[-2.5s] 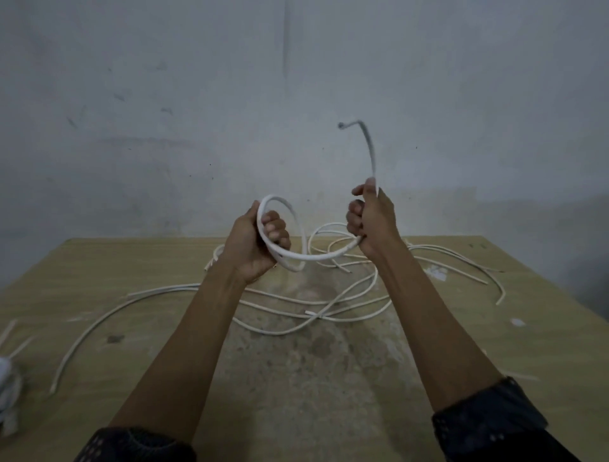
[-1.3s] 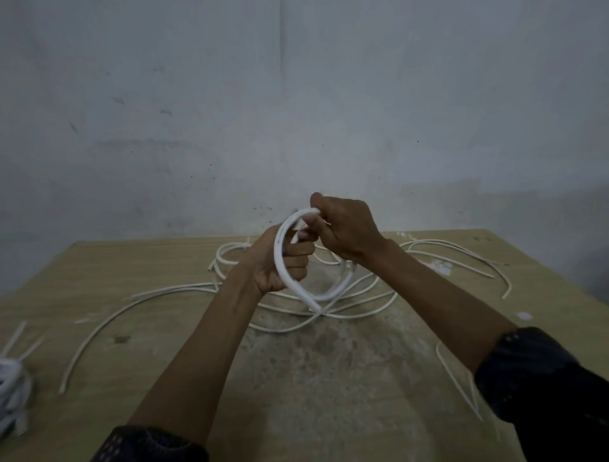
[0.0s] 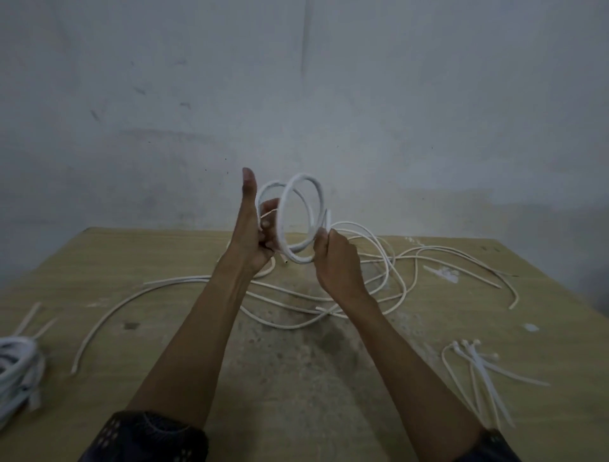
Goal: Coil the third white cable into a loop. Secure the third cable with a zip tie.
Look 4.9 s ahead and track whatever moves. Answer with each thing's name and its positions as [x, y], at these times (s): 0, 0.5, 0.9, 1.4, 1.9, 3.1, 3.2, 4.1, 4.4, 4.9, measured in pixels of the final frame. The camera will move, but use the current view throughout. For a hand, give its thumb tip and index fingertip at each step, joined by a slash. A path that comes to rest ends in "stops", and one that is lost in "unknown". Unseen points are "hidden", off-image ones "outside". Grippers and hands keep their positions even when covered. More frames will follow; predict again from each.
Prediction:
thick white cable: [297, 219] [302, 233] [312, 237] [323, 245] [328, 238] [351, 279] [361, 281] [267, 197] [266, 189] [274, 201]
white zip tie: hidden hidden hidden hidden hidden hidden hidden [368, 199] [306, 214] [305, 214]
left hand: [253, 175]/[278, 210] [288, 203]/[287, 226] [301, 210]/[292, 232] [306, 220]/[315, 233] [304, 211]/[303, 232] [337, 241]/[323, 264] [341, 243]/[329, 265] [229, 194]/[236, 214] [221, 184]/[232, 209] [231, 197]/[243, 220]
right hand: [323, 227]/[319, 248] [340, 226]/[343, 236] [344, 232]/[329, 232] [345, 229]/[351, 230] [365, 203]/[343, 229] [368, 237]/[364, 268] [393, 238]/[375, 271] [351, 203]/[354, 198] [305, 211]/[313, 219] [317, 208]/[335, 204]

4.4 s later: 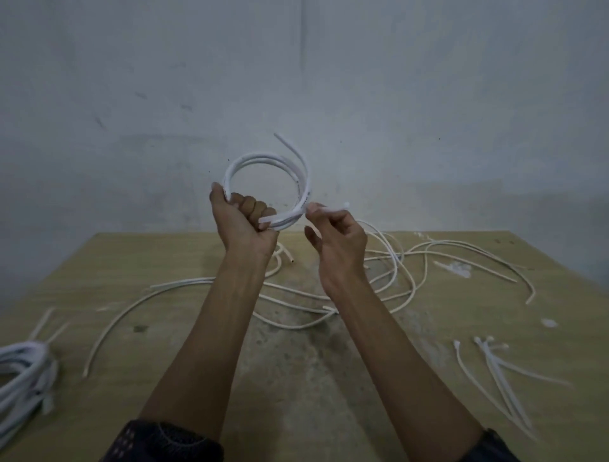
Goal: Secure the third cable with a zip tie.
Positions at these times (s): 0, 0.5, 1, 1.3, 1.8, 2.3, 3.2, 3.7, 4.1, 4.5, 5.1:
thick white cable: [267, 188] [277, 200] [273, 196] [281, 199] [288, 206] [290, 219] [302, 240] [288, 272] [285, 269] [284, 264] [286, 261]
white zip tie: [309, 211] [308, 212] [356, 220] [336, 234] [305, 209] [299, 209] [289, 203] [274, 218] [267, 211] [291, 212] [294, 210]
left hand: [222, 184]/[234, 209] [233, 198]/[245, 220] [232, 194]/[242, 218] [238, 196]/[248, 220] [248, 202]/[257, 224] [253, 220]/[261, 227] [291, 199]/[298, 200] [277, 214]/[280, 239] [272, 207]/[274, 230] [283, 215]/[294, 219] [288, 210]/[296, 213]
right hand: [307, 209]/[316, 217] [320, 205]/[339, 201] [358, 205]/[369, 189] [348, 207]/[330, 223] [337, 198]/[300, 212] [311, 213]/[300, 225] [292, 203]/[280, 207] [289, 231]/[300, 223] [276, 228]/[278, 223] [289, 209]/[297, 200] [296, 206]/[297, 199]

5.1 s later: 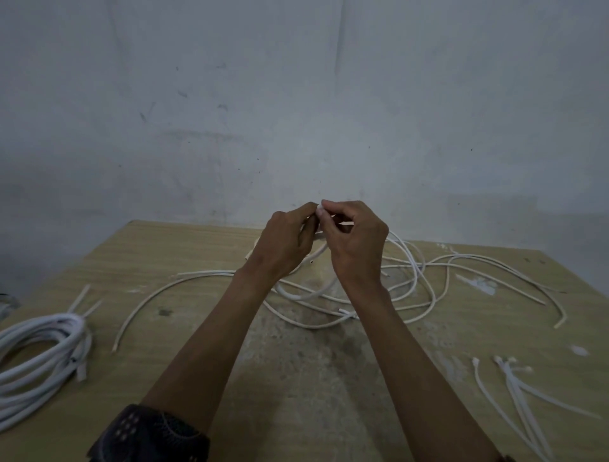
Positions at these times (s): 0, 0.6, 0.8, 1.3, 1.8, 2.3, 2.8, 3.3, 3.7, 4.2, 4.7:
thick white cable: [308, 260] [310, 260] [308, 261] [311, 265] [313, 265] [315, 263] [324, 274] [304, 284] [325, 284] [328, 272] [323, 250]
white zip tie: [320, 211] [320, 213] [323, 216] [320, 206] [326, 213] [335, 226] [337, 222] [316, 229] [346, 225] [338, 216] [317, 207]
left hand: [314, 211]/[322, 215] [316, 210]/[322, 215] [317, 210]/[321, 223] [319, 200]/[326, 208] [321, 209]/[318, 216] [331, 217]/[327, 220] [328, 212]/[327, 238] [310, 215]/[298, 250] [344, 229]/[319, 253] [322, 211]/[306, 242] [313, 204]/[301, 229]
right hand: [323, 208]/[324, 201] [322, 204]/[321, 203] [321, 208]/[323, 203] [319, 206]/[322, 197] [331, 205]/[330, 210] [335, 212]/[334, 208] [342, 201]/[342, 202] [320, 204]/[321, 204] [354, 194]/[353, 202] [358, 182]/[355, 187] [357, 206]/[342, 206]

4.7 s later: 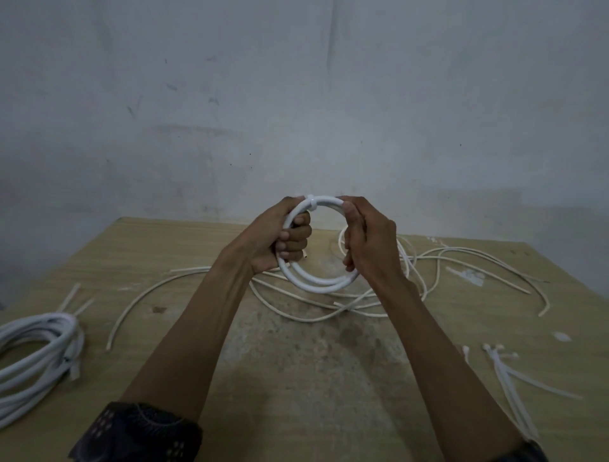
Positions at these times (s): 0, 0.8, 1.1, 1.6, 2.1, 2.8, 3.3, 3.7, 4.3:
thick white cable: [319, 244] [320, 259] [329, 264] [336, 263] [346, 273] [316, 254] [314, 263] [298, 264] [289, 242]
white zip tie: [312, 201] [316, 215] [321, 221] [333, 225] [342, 229] [309, 211] [315, 212] [292, 212] [303, 222]
left hand: [308, 198]/[297, 223] [311, 215]/[303, 235] [319, 206]/[309, 236] [327, 205]/[318, 239] [331, 212]/[329, 252] [295, 202]/[296, 225] [296, 209]/[295, 233] [285, 217]/[279, 237] [276, 227]/[270, 225]
right hand: [351, 200]/[337, 200] [333, 223]/[331, 211] [342, 219]/[331, 214] [357, 195]/[335, 236] [342, 216]/[342, 217] [313, 213]/[317, 214] [319, 190]/[323, 191] [312, 208]/[308, 219] [308, 226]/[307, 238]

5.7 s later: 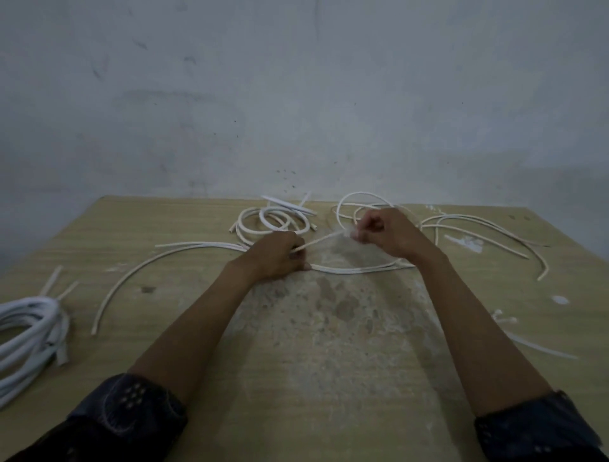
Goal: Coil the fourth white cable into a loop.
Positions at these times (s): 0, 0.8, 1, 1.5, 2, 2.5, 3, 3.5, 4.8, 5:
thin white cable: [324, 238] [353, 164] [318, 179] [240, 163] [310, 180] [246, 165] [327, 172] [238, 171] [246, 165] [256, 170]
left hand: [312, 268]/[302, 261] [295, 175]/[280, 164] [323, 188]/[314, 197] [250, 179]/[246, 185] [311, 180]/[305, 187] [213, 139]/[221, 148] [301, 180]/[313, 196] [211, 154]/[208, 158] [211, 140]/[211, 176] [220, 140]/[219, 176]
right hand: [351, 236]/[358, 235] [360, 161]/[353, 182] [325, 172]/[326, 194] [267, 215]/[271, 173] [318, 180]/[318, 202] [287, 221]/[294, 232] [342, 181]/[324, 179] [312, 225]/[322, 241] [288, 211]/[298, 270] [305, 192]/[298, 201]

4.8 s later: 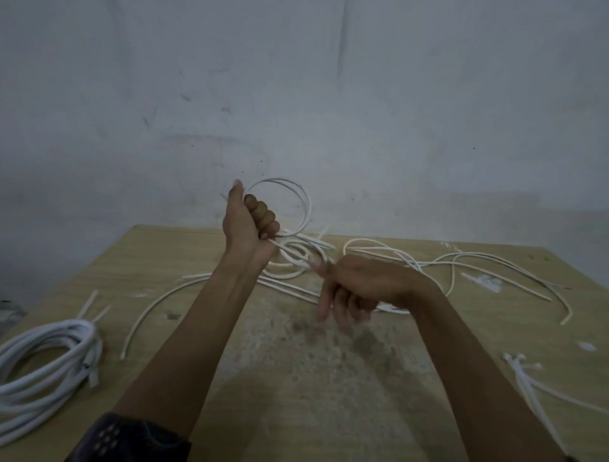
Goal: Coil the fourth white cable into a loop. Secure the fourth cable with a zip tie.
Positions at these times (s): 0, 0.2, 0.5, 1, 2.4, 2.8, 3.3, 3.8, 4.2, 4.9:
thin white cable: [280, 210] [287, 213] [312, 218] [314, 230] [330, 237] [282, 202] [318, 221] [325, 222] [341, 255] [342, 261]
white zip tie: [509, 406] [509, 406] [509, 406] [509, 406] [424, 264] [342, 207] [355, 211] [368, 200] [361, 214] [350, 209]
left hand: [244, 182]/[243, 214] [252, 182]/[249, 214] [283, 179]/[276, 215] [296, 199]/[297, 225] [303, 221]/[298, 237] [250, 192]/[251, 211] [295, 217]/[291, 233] [302, 220]/[297, 234] [315, 197]/[299, 188] [332, 203]/[349, 211]
right hand: [312, 249]/[319, 304] [326, 230]/[319, 238] [346, 221]/[344, 198] [331, 228]/[355, 191] [424, 248]/[422, 245] [345, 207]/[350, 205] [348, 209]/[355, 206] [357, 200]/[358, 194] [353, 212]/[354, 225] [340, 207]/[343, 212]

